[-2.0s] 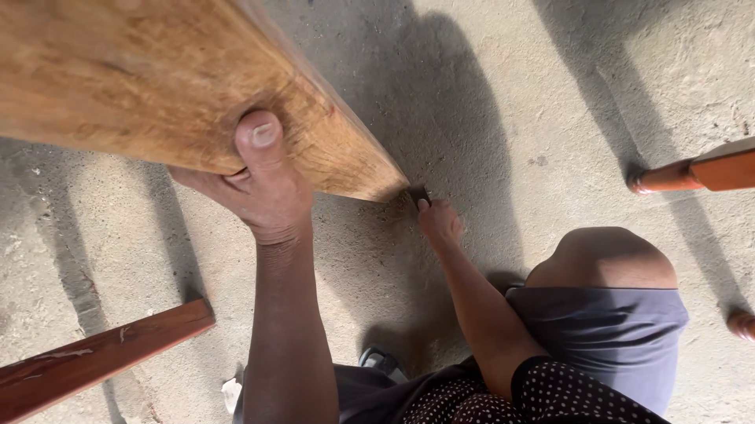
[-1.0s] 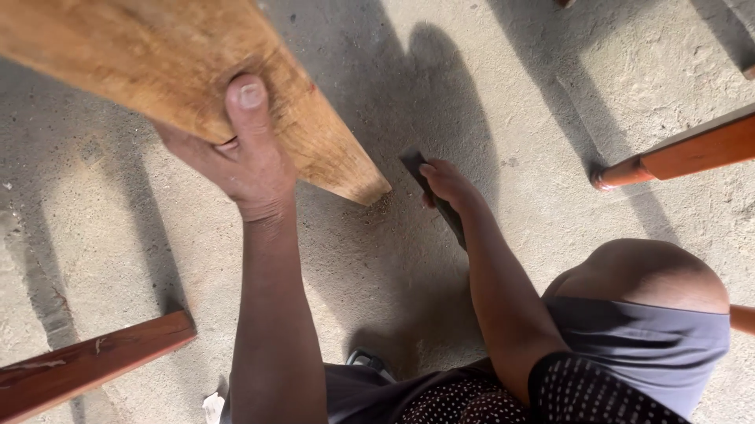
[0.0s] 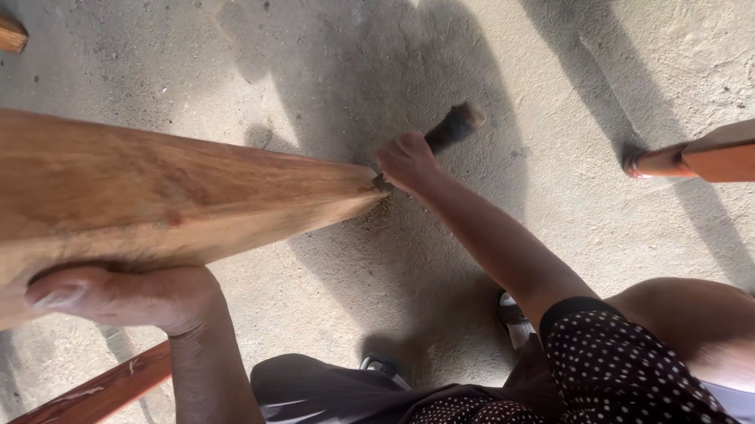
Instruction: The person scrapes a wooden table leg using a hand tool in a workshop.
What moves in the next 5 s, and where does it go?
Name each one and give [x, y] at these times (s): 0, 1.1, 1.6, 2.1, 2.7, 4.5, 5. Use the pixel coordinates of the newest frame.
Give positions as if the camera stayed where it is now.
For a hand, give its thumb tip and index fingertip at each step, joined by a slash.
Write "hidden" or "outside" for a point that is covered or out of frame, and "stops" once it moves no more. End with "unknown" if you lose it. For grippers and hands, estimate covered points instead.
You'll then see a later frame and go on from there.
metal scraper with black wrapped handle: [432, 143] [416, 200] [432, 224] [413, 245] [438, 172] hidden hidden
left hand: [56, 295]/[13, 231] [153, 206]/[80, 204] [139, 193]/[68, 178] [150, 228]/[68, 205] [138, 281]/[35, 231] [377, 278]/[315, 259] [385, 270]/[300, 245]
right hand: [398, 175]/[401, 168] [412, 204]/[421, 214] [402, 204]/[407, 211] [401, 225]/[405, 236] [435, 157]/[425, 161] unknown

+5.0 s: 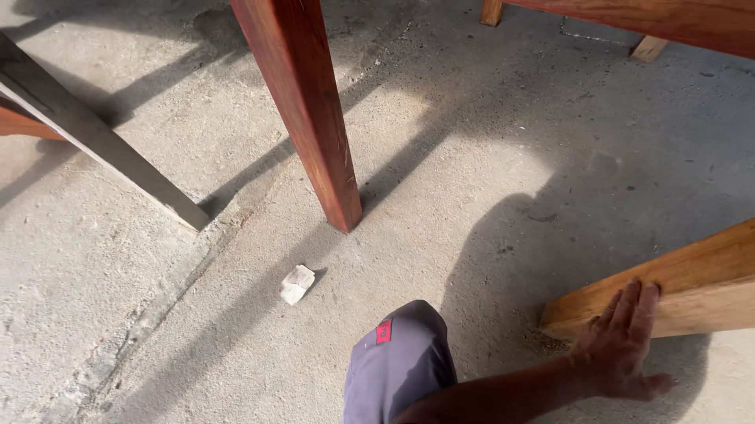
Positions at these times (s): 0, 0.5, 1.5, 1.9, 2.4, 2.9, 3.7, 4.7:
metal scraper with black wrapped handle: hidden hidden outside outside [702, 422] [664, 393] outside [668, 392]
left hand: [675, 380]/[643, 293] [670, 377]/[618, 302] [658, 413]/[609, 321] [685, 422]/[633, 320] outside/[715, 189] [693, 224]/[640, 169] [621, 187]/[601, 140] [748, 239]/[728, 184]

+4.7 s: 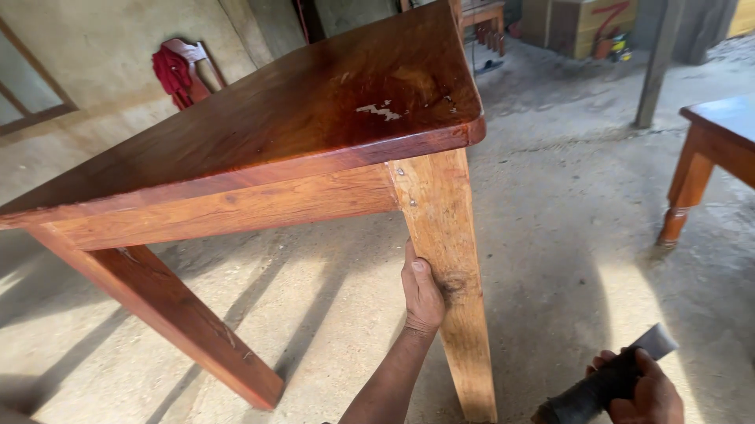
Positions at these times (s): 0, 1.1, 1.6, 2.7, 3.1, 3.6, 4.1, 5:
metal scraper with black wrapped handle: [605, 382] [514, 370] [485, 379] outside [541, 390] [687, 416] [707, 397] [721, 421]
left hand: [418, 261]/[430, 229] outside/[515, 421] [467, 353]/[477, 343] [729, 416]/outside outside outside outside outside
right hand: [643, 354]/[627, 353] [510, 341]/[503, 345] [481, 351]/[474, 353] outside [549, 382]/[531, 392] [649, 326]/[642, 353] [659, 304]/[663, 340] [666, 322]/[677, 360]

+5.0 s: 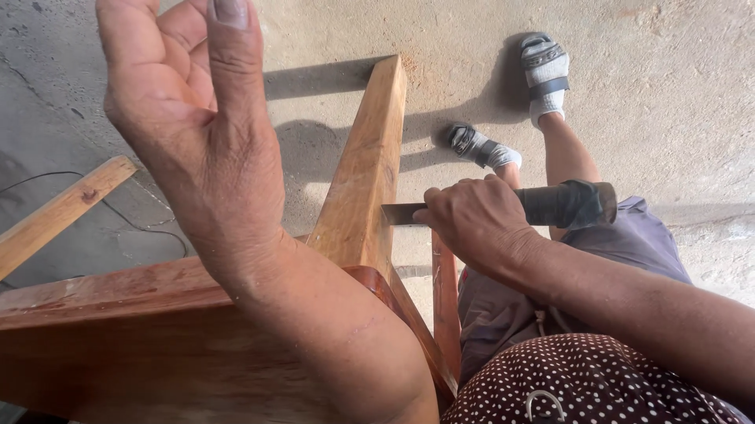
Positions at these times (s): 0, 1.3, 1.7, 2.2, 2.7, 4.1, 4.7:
metal scraper with black wrapped handle: [505, 208] [511, 217] [512, 230] [513, 208] [517, 206] [510, 212] [496, 182]
left hand: [231, 38]/outside [225, 19]/outside [233, 32]/outside [243, 22]/outside [228, 37]/outside [205, 10]/outside [215, 40]/outside
right hand: [421, 222]/[454, 220] [417, 234]/[447, 230] [419, 251]/[452, 247] [420, 225]/[448, 221] [426, 223]/[455, 222] [413, 230]/[450, 228] [416, 203]/[431, 202]

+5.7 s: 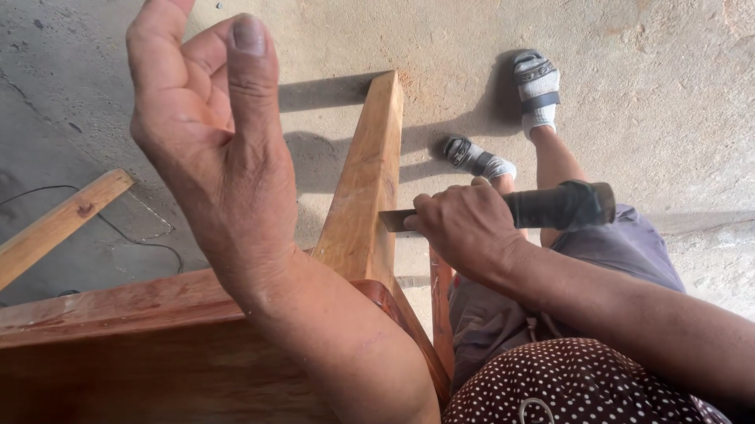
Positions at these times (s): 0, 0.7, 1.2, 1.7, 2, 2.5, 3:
metal scraper with black wrapped handle: [503, 211] [512, 256] [520, 274] [513, 259] [522, 272] [525, 250] [530, 236]
left hand: [247, 55]/[213, 2] [227, 84]/[206, 33] [229, 84]/[204, 42] [227, 95]/[199, 39] [238, 87]/[208, 41] [252, 91]/[221, 30] [254, 107]/[223, 48]
right hand: [410, 227]/[440, 227] [427, 268]/[435, 267] [416, 296]/[428, 285] [425, 273]/[430, 266] [420, 300]/[438, 288] [426, 257]/[448, 256] [432, 249]/[455, 250]

